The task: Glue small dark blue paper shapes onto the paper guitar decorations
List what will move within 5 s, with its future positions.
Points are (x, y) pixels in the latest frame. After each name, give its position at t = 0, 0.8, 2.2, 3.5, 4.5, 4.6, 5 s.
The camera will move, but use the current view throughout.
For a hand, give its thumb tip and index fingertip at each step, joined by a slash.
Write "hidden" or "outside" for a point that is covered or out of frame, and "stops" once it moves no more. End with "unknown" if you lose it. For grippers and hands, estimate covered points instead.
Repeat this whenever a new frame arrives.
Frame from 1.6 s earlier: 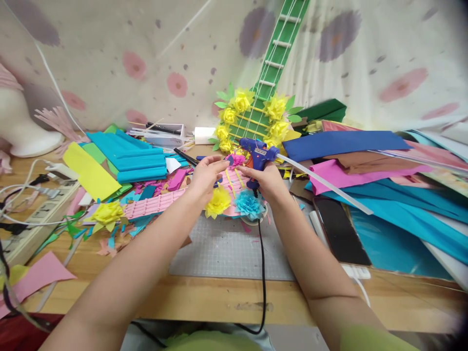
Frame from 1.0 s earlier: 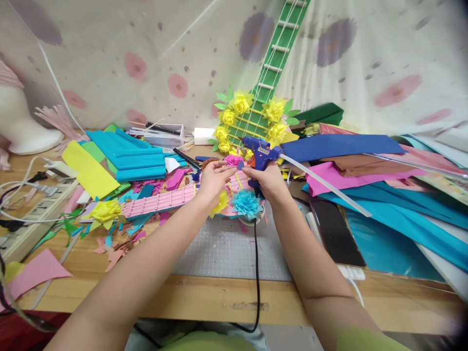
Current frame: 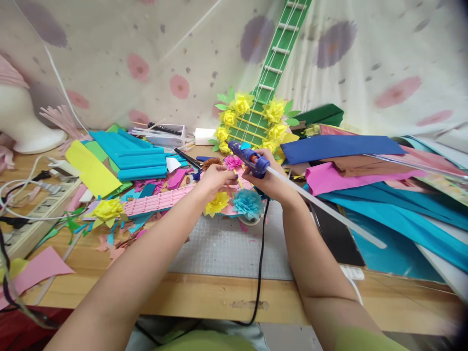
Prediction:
blue hot glue gun: (252, 161) (256, 156) (241, 170) (279, 151) (277, 152) stops
small dark blue paper shape: (240, 171) (241, 174) (209, 176) hidden hidden hidden hidden
left hand: (240, 176)/(233, 170) (241, 176)/(230, 165) (210, 179)/(199, 167) (187, 181)/(177, 172) (195, 180)/(187, 172) (195, 180)/(187, 172) (197, 176)/(191, 173)
right hand: (244, 176)/(248, 158) (239, 171)/(248, 164) (233, 179)/(234, 177) (264, 154)/(267, 168) stops

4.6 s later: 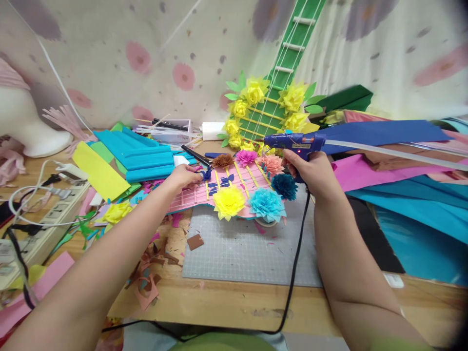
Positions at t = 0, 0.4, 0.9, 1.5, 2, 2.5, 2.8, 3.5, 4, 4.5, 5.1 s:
blue hot glue gun: (301, 145) (299, 146) (299, 145) (299, 145) (295, 148) (295, 148) (295, 147) (282, 151) (270, 154) stops
left hand: (205, 179)/(197, 170) (207, 175)/(201, 171) (202, 162)/(202, 168) (202, 160)/(204, 168) (208, 167)/(206, 162) (229, 176)/(234, 170) (229, 174)/(230, 167) (230, 177)/(219, 164) (250, 181)/(244, 164) (249, 181)/(242, 168) (249, 180)/(242, 169)
right hand: (282, 150)/(287, 166) (282, 150)/(288, 166) (282, 149)/(287, 165) (280, 150)/(285, 164) (278, 153)/(285, 167) (278, 154)/(285, 168) (278, 154)/(288, 167) (267, 158)/(272, 169) (250, 175)/(255, 159) (253, 174)/(262, 161) (253, 174)/(261, 160)

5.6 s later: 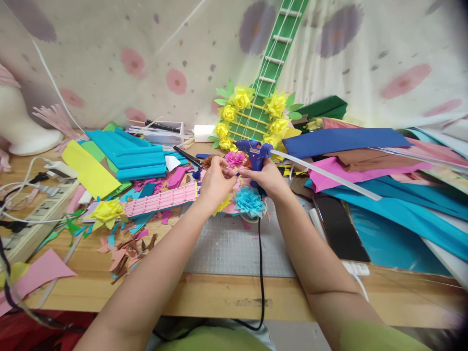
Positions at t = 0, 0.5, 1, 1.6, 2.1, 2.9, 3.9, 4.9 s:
blue hot glue gun: (257, 153) (258, 154) (290, 142) (285, 144) (276, 148) (251, 156) (254, 155) (221, 152)
small dark blue paper shape: hidden (232, 185) (232, 185) hidden hidden (233, 176) (237, 172) (202, 172)
left hand: (234, 178)/(227, 168) (227, 173)/(219, 165) (227, 184)/(237, 176) (211, 174)/(206, 162) (209, 175)/(199, 164) (235, 172)/(229, 169) (224, 177)/(217, 165) (203, 172)/(193, 168)
right hand: (236, 171)/(246, 161) (240, 171)/(248, 162) (266, 157)/(276, 153) (263, 158)/(272, 154) (255, 160)/(263, 157) (235, 174)/(243, 166) (239, 173)/(247, 164) (212, 173)/(216, 155)

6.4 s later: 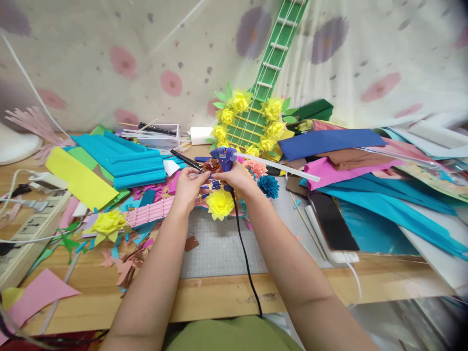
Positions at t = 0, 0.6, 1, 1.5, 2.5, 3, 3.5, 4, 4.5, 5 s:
blue hot glue gun: (224, 157) (227, 157) (226, 155) (228, 153) (219, 159) (220, 161) (239, 161) (227, 173) stops
small dark blue paper shape: (211, 175) (213, 176) (212, 175) (214, 173) (212, 174) (203, 173) (197, 178) stops
left hand: (211, 170)/(199, 172) (213, 173)/(200, 172) (213, 170)/(200, 170) (212, 176)/(200, 171) (212, 172)/(200, 169) (203, 173)/(191, 167) (197, 176)/(182, 172) (198, 177)/(182, 175) stops
right hand: (212, 177)/(217, 164) (215, 175)/(219, 164) (214, 174)/(217, 164) (218, 172)/(222, 162) (213, 178)/(212, 166) (217, 175)/(211, 158) (227, 171)/(235, 178) (219, 182)/(217, 178) stops

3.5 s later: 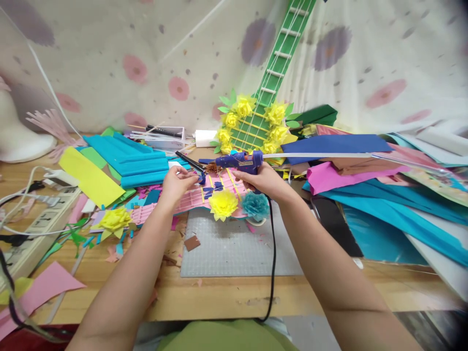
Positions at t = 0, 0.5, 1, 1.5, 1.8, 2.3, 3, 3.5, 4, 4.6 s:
blue hot glue gun: (242, 163) (229, 175) (227, 174) (229, 172) (229, 172) (238, 169) (307, 153) (314, 152) (320, 152) (312, 152)
left hand: (201, 177)/(187, 172) (201, 178)/(186, 176) (202, 177)/(187, 176) (203, 178)/(188, 176) (203, 177)/(188, 175) (200, 175)/(185, 171) (196, 180)/(181, 174) (207, 171)/(207, 165) (209, 172)/(213, 175) (205, 176)/(209, 179)
right hand: (230, 173)/(238, 179) (222, 183)/(220, 179) (219, 183)/(221, 180) (220, 182)/(221, 178) (220, 181)/(222, 179) (229, 178)/(236, 180) (296, 151)/(294, 162) (304, 150)/(300, 162) (309, 151)/(304, 163) (301, 151)/(299, 162)

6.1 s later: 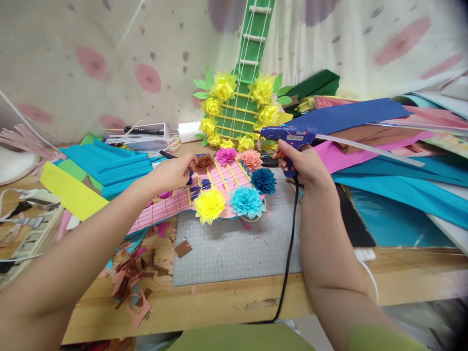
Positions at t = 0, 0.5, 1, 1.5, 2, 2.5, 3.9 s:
blue hot glue gun: (292, 139) (270, 149) (259, 155) (235, 169) (233, 171) (232, 171) (265, 149)
small dark blue paper shape: hidden (207, 182) (203, 178) (204, 181) (200, 180) (201, 181) (183, 179)
right hand: (275, 138)/(279, 153) (256, 156)/(267, 167) (245, 164)/(255, 172) (226, 182)/(224, 176) (224, 182)/(222, 177) (223, 183)/(221, 177) (251, 155)/(261, 166)

